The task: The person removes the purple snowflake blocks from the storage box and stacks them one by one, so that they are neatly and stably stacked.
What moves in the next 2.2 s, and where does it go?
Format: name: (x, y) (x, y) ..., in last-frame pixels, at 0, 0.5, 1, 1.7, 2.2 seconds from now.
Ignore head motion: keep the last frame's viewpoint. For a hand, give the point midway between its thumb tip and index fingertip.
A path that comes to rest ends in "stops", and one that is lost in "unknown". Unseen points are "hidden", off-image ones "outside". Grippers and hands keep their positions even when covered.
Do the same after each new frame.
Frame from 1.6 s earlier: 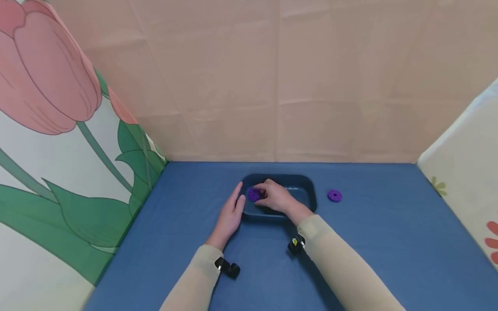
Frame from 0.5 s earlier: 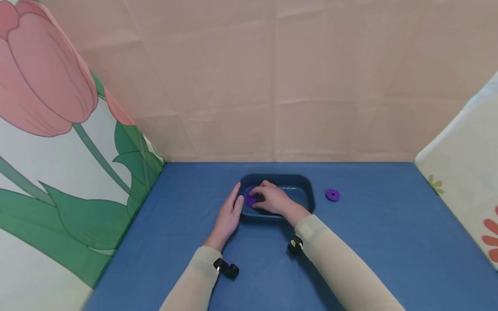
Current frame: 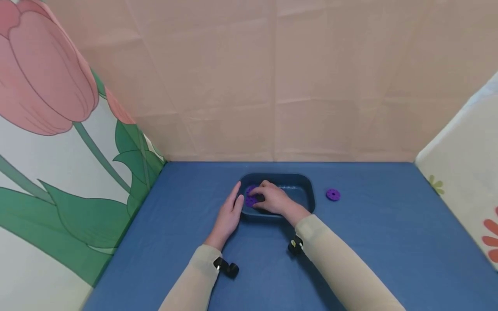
purple snowflake block: (251, 200) (253, 198) (253, 198) (253, 197) (255, 191)

